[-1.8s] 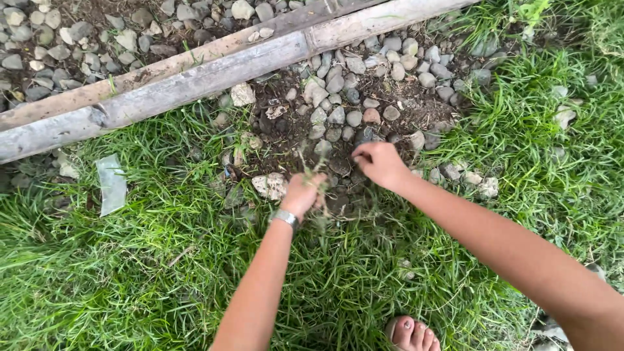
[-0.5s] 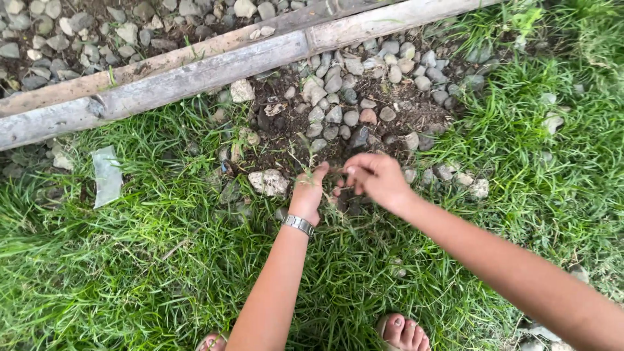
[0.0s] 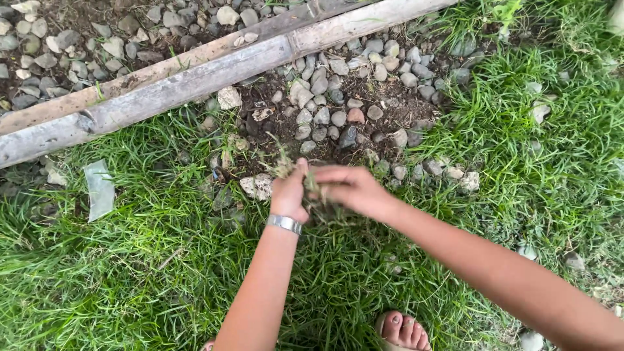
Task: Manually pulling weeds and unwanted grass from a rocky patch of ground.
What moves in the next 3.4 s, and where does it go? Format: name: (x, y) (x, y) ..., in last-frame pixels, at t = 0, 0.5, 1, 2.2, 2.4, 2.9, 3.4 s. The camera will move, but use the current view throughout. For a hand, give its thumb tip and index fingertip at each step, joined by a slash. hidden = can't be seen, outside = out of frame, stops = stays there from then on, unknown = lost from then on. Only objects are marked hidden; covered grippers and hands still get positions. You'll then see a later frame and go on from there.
bunch of stringy weeds: (304, 183) (291, 176) (313, 172) (310, 190) (345, 205) (367, 244) (353, 224)
left hand: (302, 163)/(309, 173) (302, 166)/(301, 179) (321, 160)/(319, 174) (313, 176)/(315, 191) (344, 208)/(334, 214) (350, 259)/(347, 254) (331, 251)/(329, 247)
right hand: (328, 191)/(317, 183) (340, 150)/(329, 144) (339, 135)/(335, 132) (338, 165)/(328, 163) (338, 133)/(327, 122) (344, 111)/(330, 99) (312, 84)/(310, 83)

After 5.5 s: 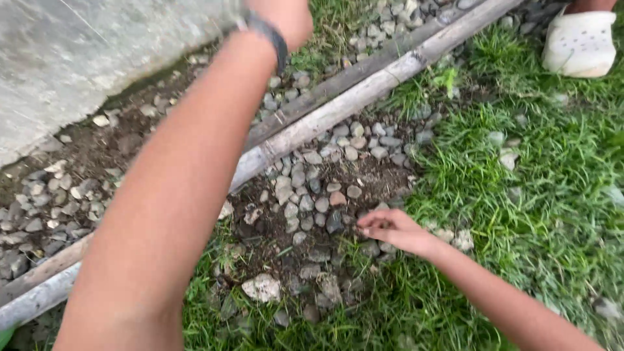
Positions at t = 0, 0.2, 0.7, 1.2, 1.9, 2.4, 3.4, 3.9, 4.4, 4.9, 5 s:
right hand: (365, 235)/(357, 225) (369, 258)/(353, 229) (384, 267)/(376, 233) (391, 311)/(382, 283) (352, 274)/(333, 255) (363, 284)/(354, 263) (392, 231)/(395, 231) (422, 263)/(421, 256) (406, 207)/(406, 181) (415, 208)/(416, 211) (419, 214)/(421, 216)

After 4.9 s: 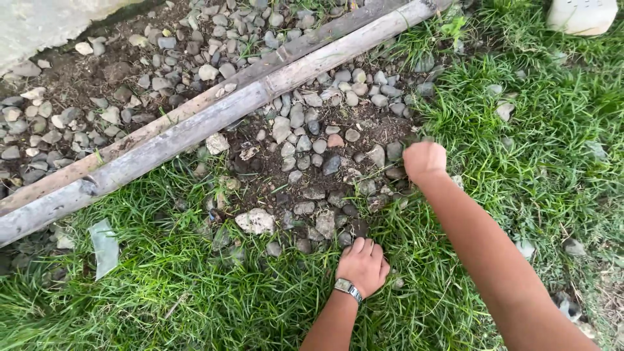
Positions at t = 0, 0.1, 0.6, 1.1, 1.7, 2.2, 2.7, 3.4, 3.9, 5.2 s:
clump of green grass: hidden (421, 147) (407, 201) (398, 205) (393, 214) (361, 244) (327, 277) (330, 279) (340, 279) (325, 253)
left hand: (384, 261)/(375, 256) (384, 261)/(376, 256) (396, 257)/(380, 242) (415, 249)/(397, 249) (390, 255)/(388, 271) (321, 276)/(304, 263) (321, 289)/(314, 289) (318, 336)/(311, 346) (267, 271)/(238, 271) (265, 287)/(236, 286)
right hand: (415, 160)/(415, 163) (419, 164)/(420, 167) (416, 210)/(407, 209) (408, 209)/(402, 207) (398, 219)/(398, 222) (333, 282)/(327, 257) (326, 281)/(330, 272) (330, 284)/(336, 278) (343, 286)/(350, 284) (324, 263)/(333, 261)

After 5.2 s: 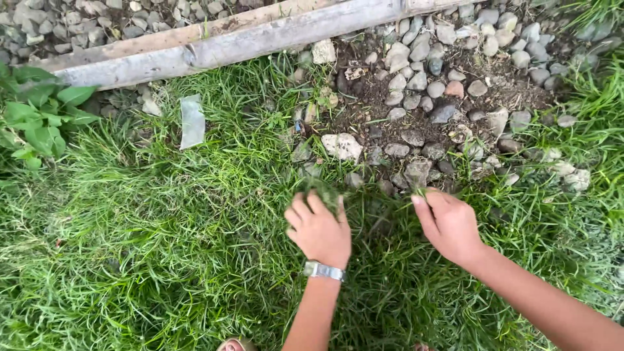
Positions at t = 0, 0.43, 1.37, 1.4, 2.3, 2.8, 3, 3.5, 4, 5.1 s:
clump of green grass: (417, 193) (351, 221) (328, 239) (328, 239) (361, 289) (351, 189) (357, 186) (360, 189) (362, 188) (371, 186)
left hand: (340, 207)/(315, 196) (321, 201)/(316, 198) (290, 179)/(283, 198) (289, 175)/(282, 196) (296, 186)/(283, 186) (338, 209)/(319, 189) (327, 198)/(325, 194) (325, 190)/(321, 182) (319, 197)/(313, 198) (352, 186)/(355, 188)
right hand: (415, 201)/(423, 203) (358, 225)/(359, 217) (337, 258)/(327, 244) (336, 258)/(329, 246) (352, 292)/(373, 310) (360, 203)/(354, 190) (361, 198)/(363, 196) (365, 202)/(367, 200) (371, 205)/(368, 200) (371, 178)/(357, 184)

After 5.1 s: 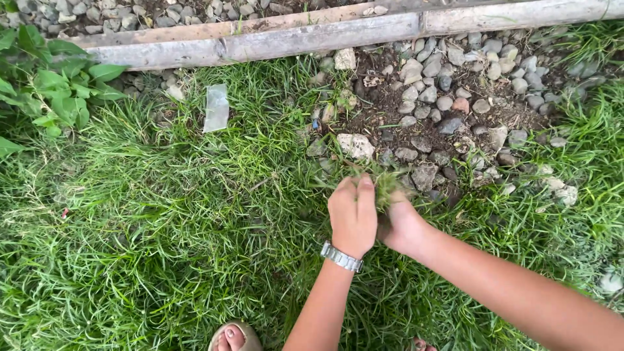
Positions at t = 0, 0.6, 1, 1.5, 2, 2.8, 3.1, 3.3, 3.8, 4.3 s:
clump of green grass: (382, 187) (386, 195) (385, 192) (422, 128) outside hidden hidden hidden hidden hidden
left hand: (367, 184)/(368, 188) (402, 229)/(376, 164) (356, 182)/(358, 156) (386, 94)/(385, 93) (378, 95)/(367, 107) (371, 103)/(371, 100) (332, 117)/(324, 100) (289, 151)/(269, 118) (286, 146)/(280, 149) (262, 182)/(259, 196)
right hand: (380, 182)/(366, 187) (392, 174)/(374, 190) (387, 167)/(396, 187) (438, 99)/(443, 121) outside (385, 87)/(392, 70) (355, 119)/(361, 98) (317, 158)/(319, 133) (275, 203)/(286, 173) (279, 206)/(286, 172)

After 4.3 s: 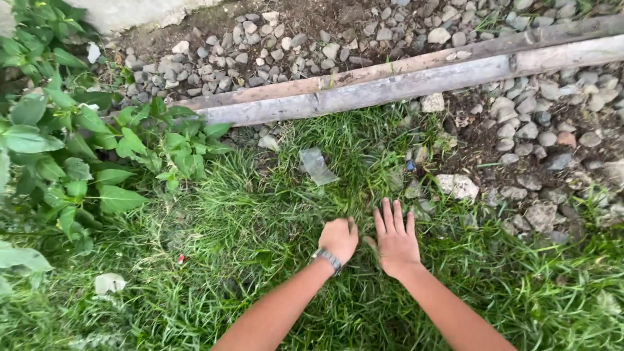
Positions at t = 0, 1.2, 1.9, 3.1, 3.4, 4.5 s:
left hand: (351, 216)/(346, 229) (361, 163)/(345, 151) (343, 158)/(336, 162) (325, 214)/(316, 213) (323, 213)/(315, 209) (357, 191)/(357, 189)
right hand: (372, 239)/(377, 206) (384, 256)/(377, 242) (373, 233)/(381, 231) (370, 172)/(369, 157) (374, 171)/(374, 165) (367, 300)/(357, 281)

